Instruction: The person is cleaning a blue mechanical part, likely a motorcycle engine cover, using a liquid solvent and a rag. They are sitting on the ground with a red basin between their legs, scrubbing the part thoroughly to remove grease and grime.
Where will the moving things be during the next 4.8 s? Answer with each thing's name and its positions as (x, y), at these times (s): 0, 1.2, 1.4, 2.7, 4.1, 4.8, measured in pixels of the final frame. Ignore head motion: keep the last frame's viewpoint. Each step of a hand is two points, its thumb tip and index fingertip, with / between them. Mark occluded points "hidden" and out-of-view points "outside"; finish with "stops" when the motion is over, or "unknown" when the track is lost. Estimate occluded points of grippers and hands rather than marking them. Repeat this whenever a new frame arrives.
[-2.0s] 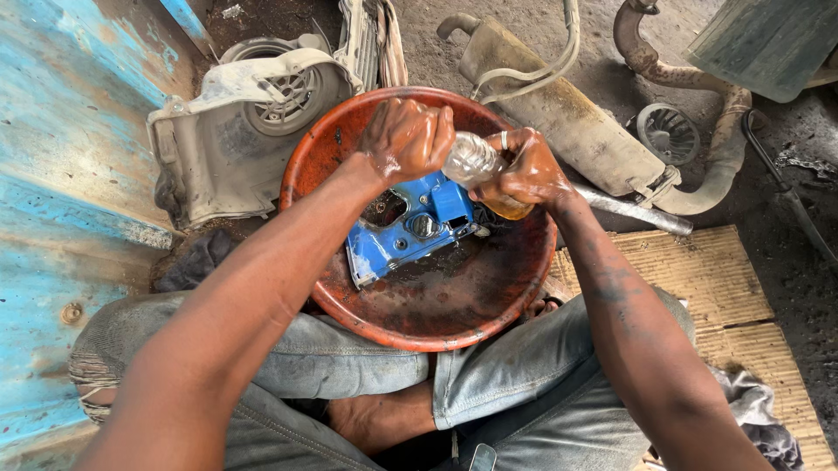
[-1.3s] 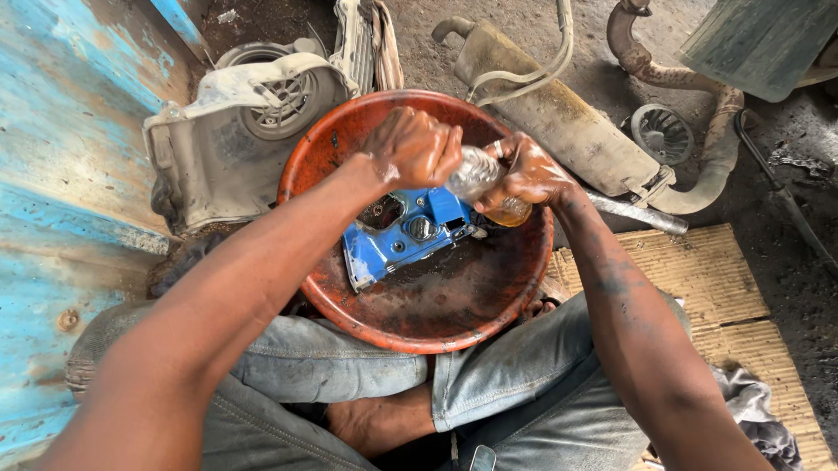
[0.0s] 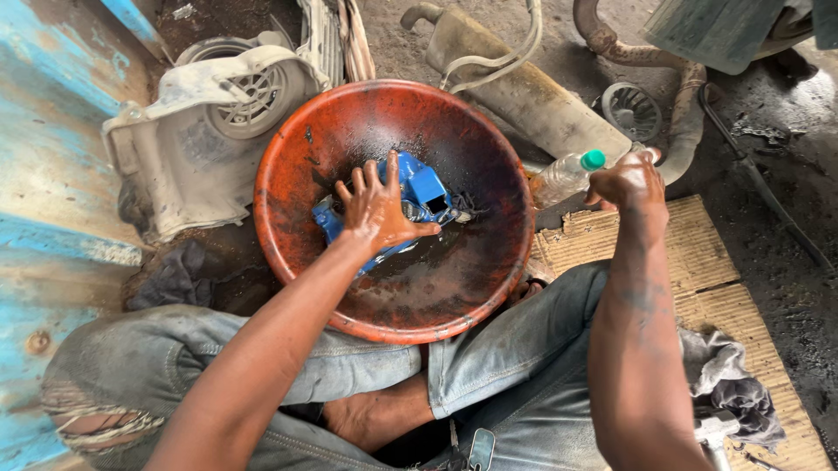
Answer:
blue metal engine cover: (395, 212) (380, 197) (382, 204) (388, 204) (373, 211) (389, 238)
left hand: (436, 235)/(388, 151) (416, 231)/(385, 142) (440, 226)/(394, 153) (440, 231)/(406, 153) (422, 227)/(392, 153) (424, 216)/(400, 186)
right hand: (594, 193)/(611, 177) (465, 194)/(447, 182) (440, 194)/(435, 190) (454, 180)/(427, 176) (477, 166)/(473, 163) (473, 172)/(465, 162)

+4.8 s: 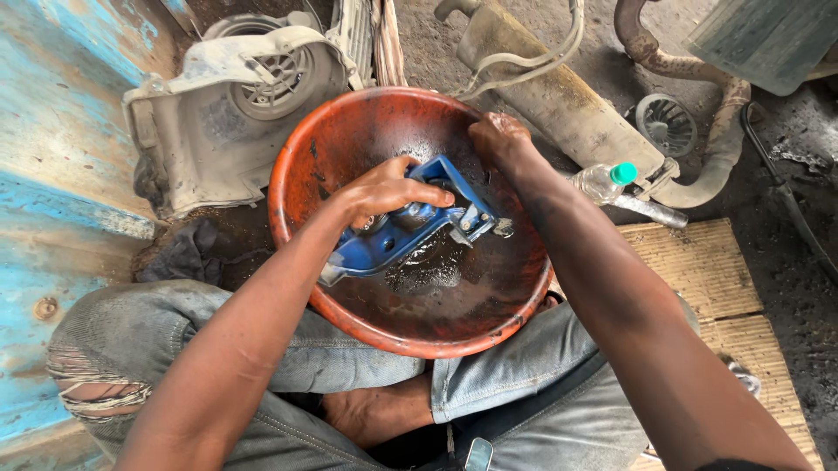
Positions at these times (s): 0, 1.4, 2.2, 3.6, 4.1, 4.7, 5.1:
blue metal engine cover: (406, 222) (419, 196) (419, 198) (410, 191) (407, 207) (397, 212) (401, 216)
small dark scrubbing rag: hidden (480, 182) (478, 175) (470, 196) (483, 169) (459, 190) (459, 188)
left hand: (444, 203)/(420, 170) (438, 231)/(425, 136) (440, 233)/(427, 139) (451, 218)/(412, 127) (453, 187)/(399, 134) (444, 193)/(381, 130) (449, 193)/(383, 138)
right hand: (495, 162)/(487, 151) (471, 169)/(474, 169) (480, 175)/(479, 177) (464, 189)/(469, 185) (483, 171)/(484, 163) (478, 189)/(469, 178) (470, 173)/(471, 170)

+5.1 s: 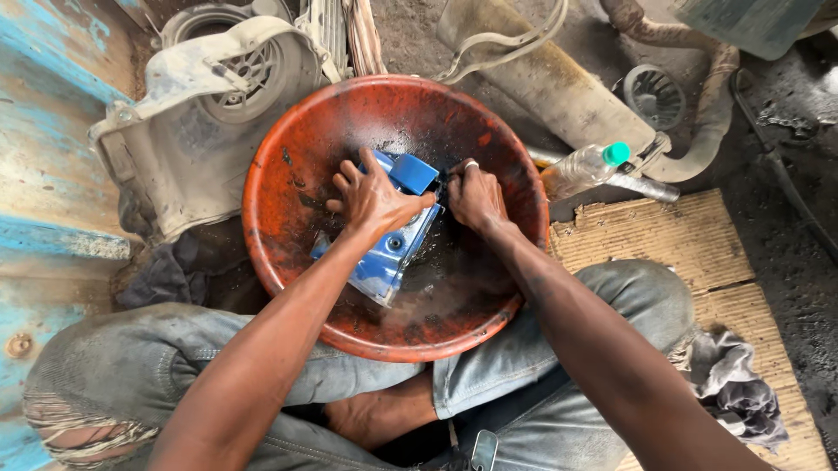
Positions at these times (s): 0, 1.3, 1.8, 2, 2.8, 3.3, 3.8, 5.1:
blue metal engine cover: (386, 229) (377, 221) (381, 216) (393, 219) (407, 243) (411, 243) (426, 220) (423, 235)
small dark scrubbing rag: (445, 191) (443, 201) (437, 163) (441, 158) (468, 194) (432, 243) (447, 182) (447, 219)
left hand: (435, 202)/(360, 147) (404, 169)/(373, 191) (389, 160)/(406, 191) (394, 171)/(390, 200) (414, 207)/(333, 179) (407, 213)/(343, 183) (412, 222)/(366, 158) (408, 234)/(389, 168)
right hand: (455, 176)/(456, 171) (452, 214)/(455, 202) (438, 167)/(437, 146) (438, 148)/(439, 145) (468, 208)/(460, 191) (435, 247)/(437, 243) (446, 180)/(452, 162) (451, 213)/(450, 210)

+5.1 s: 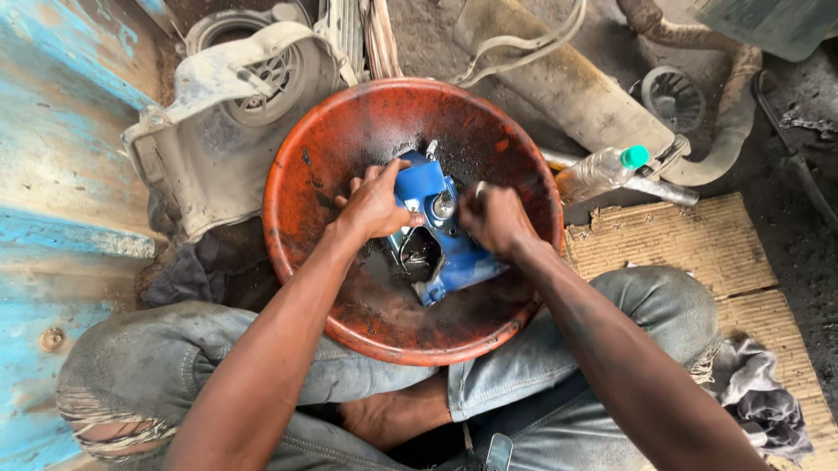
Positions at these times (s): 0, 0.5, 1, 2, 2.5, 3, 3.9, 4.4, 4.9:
blue metal engine cover: (439, 229) (442, 229) (436, 221) (424, 224) (422, 230) (422, 218) (417, 210) (421, 213) (434, 210)
small dark scrubbing rag: (463, 213) (477, 225) (467, 264) (442, 203) (429, 214) (422, 219) (411, 250) (428, 228) (459, 250)
left hand: (424, 227)/(407, 162) (425, 225)/(410, 162) (424, 224)/(407, 161) (427, 220)/(424, 145) (412, 219)/(418, 155) (405, 207)/(418, 147) (413, 186)/(410, 152) (419, 186)/(414, 155) (422, 186)/(416, 151)
right hand: (467, 208)/(466, 204) (480, 241)/(477, 239) (484, 276)/(474, 279) (448, 202)/(442, 196) (433, 213)/(427, 211) (448, 238)/(425, 222) (420, 252)/(409, 249) (441, 229)/(431, 218) (466, 266)/(457, 261)

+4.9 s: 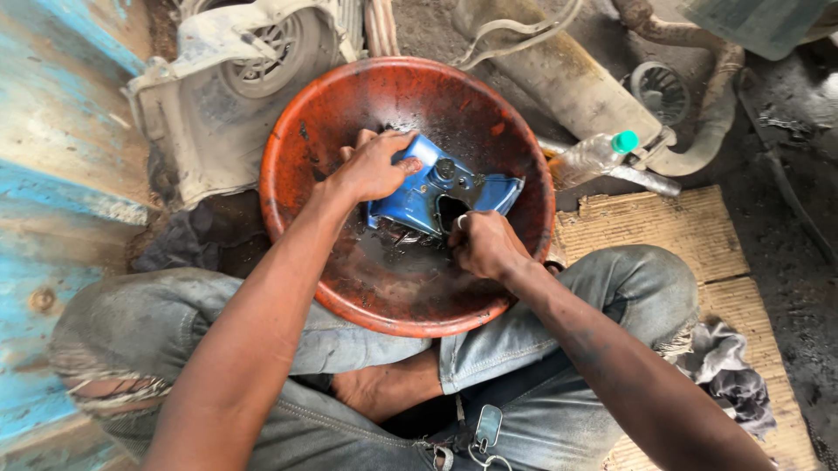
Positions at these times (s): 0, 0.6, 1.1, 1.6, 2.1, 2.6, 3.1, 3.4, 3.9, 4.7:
small dark scrubbing rag: (454, 233) (447, 220) (430, 205) (430, 197) (438, 228) (444, 209) (436, 213) (458, 216) (441, 220) (435, 212)
right hand: (462, 248)/(452, 244) (445, 234)/(448, 215) (434, 215)/(432, 211) (430, 205)/(436, 201) (442, 237)/(437, 229) (460, 204)/(449, 199) (442, 213)/(439, 200) (469, 220)/(450, 208) (445, 212)/(447, 204) (458, 206)/(441, 199)

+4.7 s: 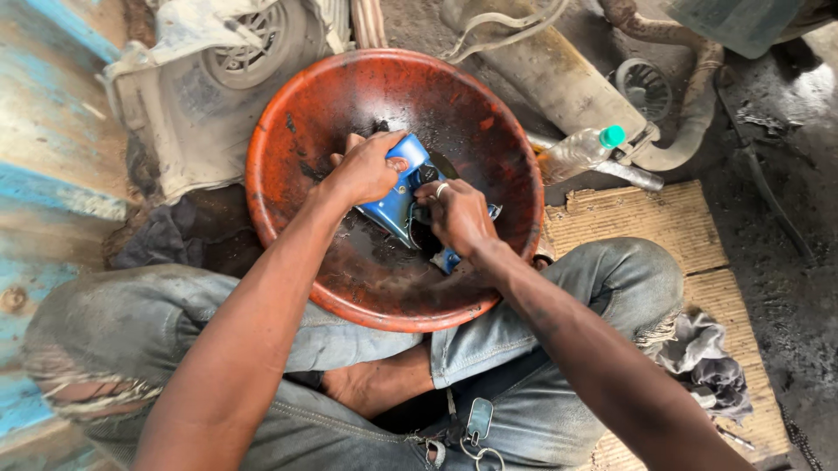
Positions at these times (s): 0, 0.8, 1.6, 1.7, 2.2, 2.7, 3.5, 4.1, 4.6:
small dark scrubbing rag: (423, 207) (427, 211) (442, 199) (436, 200) (433, 194) (430, 193) (424, 170) (463, 187) (436, 188)
left hand: (407, 165)/(408, 133) (406, 164)/(405, 132) (413, 163)/(404, 130) (423, 184)/(398, 142) (423, 187)/(400, 140) (421, 175)/(394, 139) (413, 153)/(401, 144) (422, 185)/(394, 139) (424, 185)/(395, 136)
right hand: (445, 201)/(429, 194) (442, 203)/(428, 192) (448, 199)/(443, 187) (438, 204)/(438, 190) (429, 199)/(441, 178) (436, 198)/(446, 172) (414, 174)/(432, 149) (453, 203)/(461, 162) (441, 189)/(439, 180)

